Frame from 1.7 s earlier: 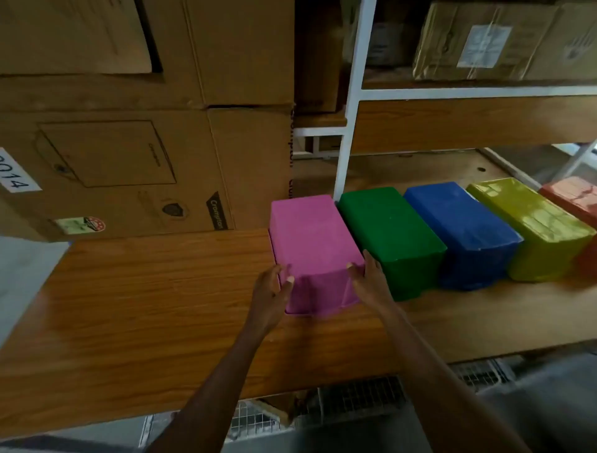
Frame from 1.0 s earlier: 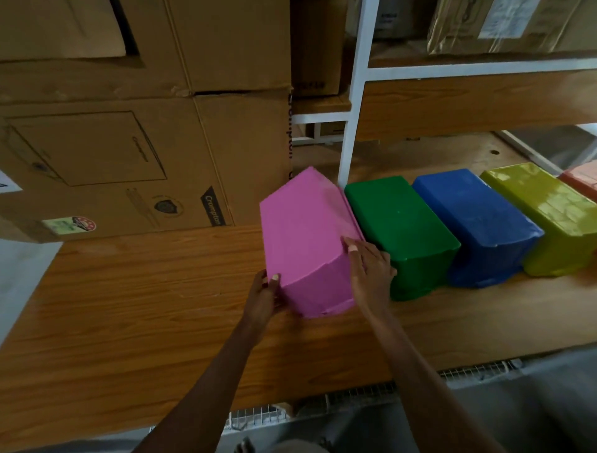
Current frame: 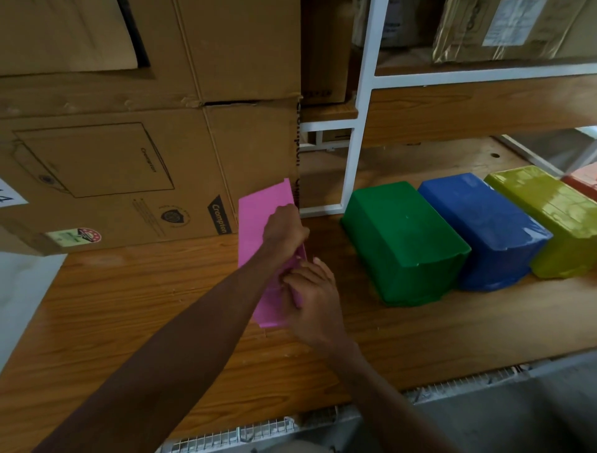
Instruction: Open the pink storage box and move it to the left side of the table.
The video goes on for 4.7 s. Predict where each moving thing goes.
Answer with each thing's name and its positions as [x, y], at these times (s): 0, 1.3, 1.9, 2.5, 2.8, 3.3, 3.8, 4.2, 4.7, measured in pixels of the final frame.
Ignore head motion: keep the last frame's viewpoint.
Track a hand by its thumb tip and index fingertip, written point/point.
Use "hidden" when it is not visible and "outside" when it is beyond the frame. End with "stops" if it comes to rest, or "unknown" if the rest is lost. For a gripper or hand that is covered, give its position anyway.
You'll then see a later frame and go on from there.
pink plastic storage box: [269, 250] [267, 285] [199, 300] [141, 305] [138, 301] [144, 292] stops
left hand: [304, 230]/[294, 221] [196, 302]/[208, 286] [41, 345]/[53, 326] outside outside outside outside stops
right hand: [284, 286]/[280, 279] [313, 278]/[308, 269] [186, 308]/[189, 297] [92, 309]/[105, 296] [72, 312]/[88, 299] [65, 307]/[79, 294] [62, 311]/[77, 297] [59, 309]/[76, 295] [54, 305]/[75, 292]

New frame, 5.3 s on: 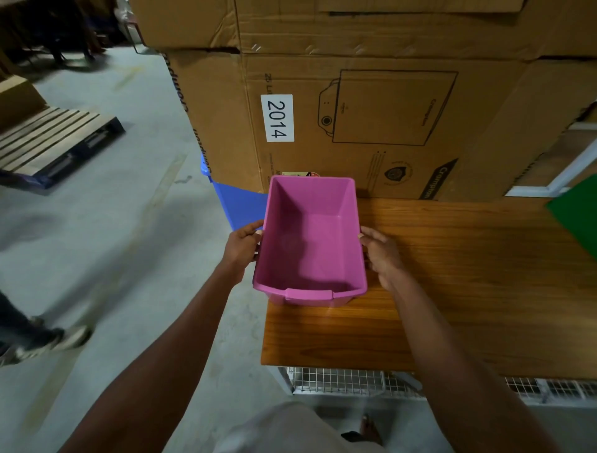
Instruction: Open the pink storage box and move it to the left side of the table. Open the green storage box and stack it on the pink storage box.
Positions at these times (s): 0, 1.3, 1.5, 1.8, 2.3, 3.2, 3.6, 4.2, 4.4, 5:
pink plastic storage box: [311, 240] [273, 232] stops
green plastic storage box: [576, 213] [576, 213] [576, 213] [576, 213] [552, 236] [530, 244] [537, 238] [551, 249] [536, 253] [509, 259]
left hand: [256, 237]/[267, 223] [521, 316]/[534, 317] [554, 313]/[567, 316] outside outside outside outside outside outside outside
right hand: [358, 233]/[360, 226] outside outside outside outside outside outside outside outside outside

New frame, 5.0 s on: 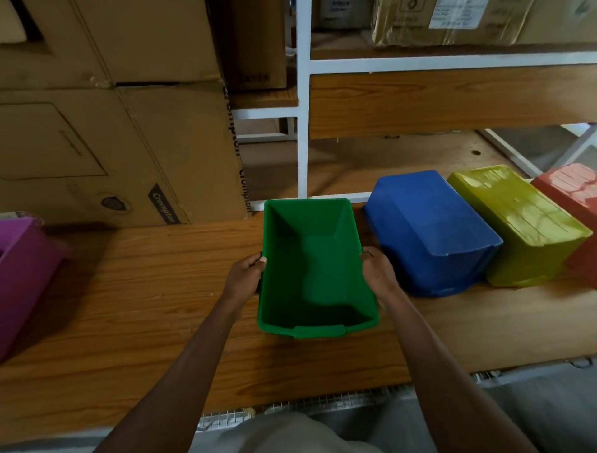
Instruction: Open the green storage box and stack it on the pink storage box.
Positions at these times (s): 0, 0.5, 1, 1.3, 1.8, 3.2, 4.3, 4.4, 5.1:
green plastic storage box: [315, 266] [273, 285] [169, 327] [92, 326] [8, 257] outside outside outside outside
left hand: [262, 259]/[264, 253] [207, 295]/[212, 284] [68, 356]/[82, 344] outside outside outside outside outside outside
right hand: [364, 257]/[354, 258] [323, 263]/[312, 265] [224, 297]/[213, 294] [147, 299]/[141, 293] [53, 230]/[71, 222] outside outside outside outside

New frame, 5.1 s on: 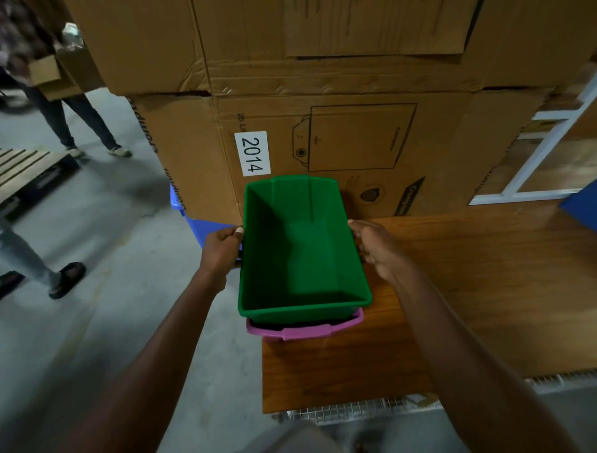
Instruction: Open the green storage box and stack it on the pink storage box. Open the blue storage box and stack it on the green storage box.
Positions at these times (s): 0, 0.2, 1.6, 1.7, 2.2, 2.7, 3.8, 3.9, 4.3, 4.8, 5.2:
blue plastic storage box: [583, 205] [583, 205] [583, 205] [583, 205] [583, 205] [583, 205] outside outside outside outside outside
left hand: [240, 229]/[254, 231] [243, 239]/[256, 239] [290, 223]/[286, 210] [321, 225]/[320, 212] [484, 296]/[487, 292] [551, 318]/[557, 319] outside outside outside outside outside
right hand: [351, 224]/[339, 227] [350, 231]/[339, 235] [406, 252]/[398, 247] [428, 264]/[417, 259] [556, 346]/[546, 346] outside outside outside outside outside outside

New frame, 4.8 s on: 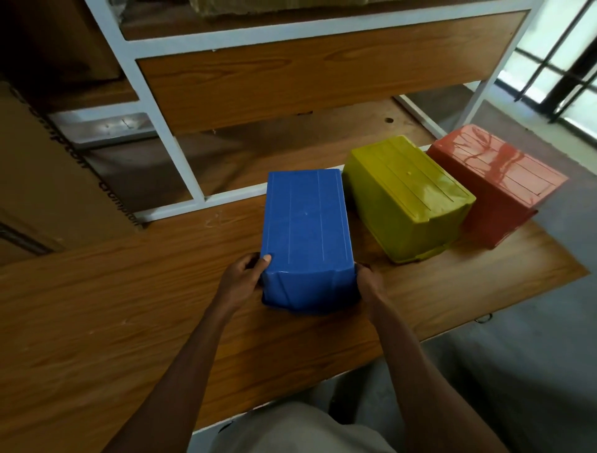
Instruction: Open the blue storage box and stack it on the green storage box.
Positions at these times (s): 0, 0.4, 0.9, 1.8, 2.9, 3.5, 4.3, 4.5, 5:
blue plastic storage box: [308, 238] [303, 231] [328, 235] [291, 250] [283, 258] [163, 335] outside outside outside
left hand: [268, 255]/[271, 255] [240, 249]/[238, 239] [236, 249]/[247, 238] [232, 251]/[243, 254] [225, 261]/[234, 253] [42, 418]/[60, 390] outside outside outside
right hand: [353, 262]/[353, 266] [351, 244]/[342, 245] [352, 225]/[345, 225] [267, 256]/[270, 256] [335, 237]/[327, 233] [195, 297]/[186, 299] outside outside outside

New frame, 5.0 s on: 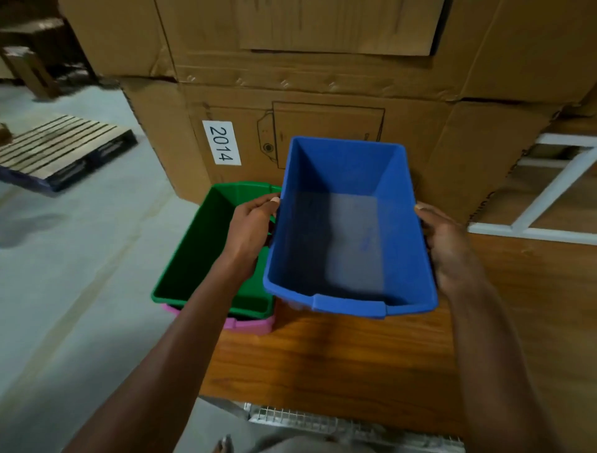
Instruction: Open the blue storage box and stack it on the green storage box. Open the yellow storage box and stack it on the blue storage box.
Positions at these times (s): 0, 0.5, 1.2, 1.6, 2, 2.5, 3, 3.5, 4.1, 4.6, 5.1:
blue plastic storage box: [349, 227] [270, 209] [243, 225] [247, 235] [248, 237] [249, 237] [247, 241] [247, 241] hidden hidden hidden
left hand: [275, 198]/[290, 198] [166, 175]/[188, 183] [153, 201]/[171, 200] [167, 213]/[181, 213] [168, 217]/[185, 221] [168, 217]/[182, 220] [228, 187]/[239, 196] [463, 336]/[474, 349] outside outside outside
right hand: [414, 206]/[400, 205] [304, 187]/[298, 190] [271, 207]/[266, 207] [276, 220]/[271, 222] [278, 225]/[272, 227] [279, 227]/[275, 227] [339, 252]/[335, 250] [565, 442]/[542, 438] outside outside outside

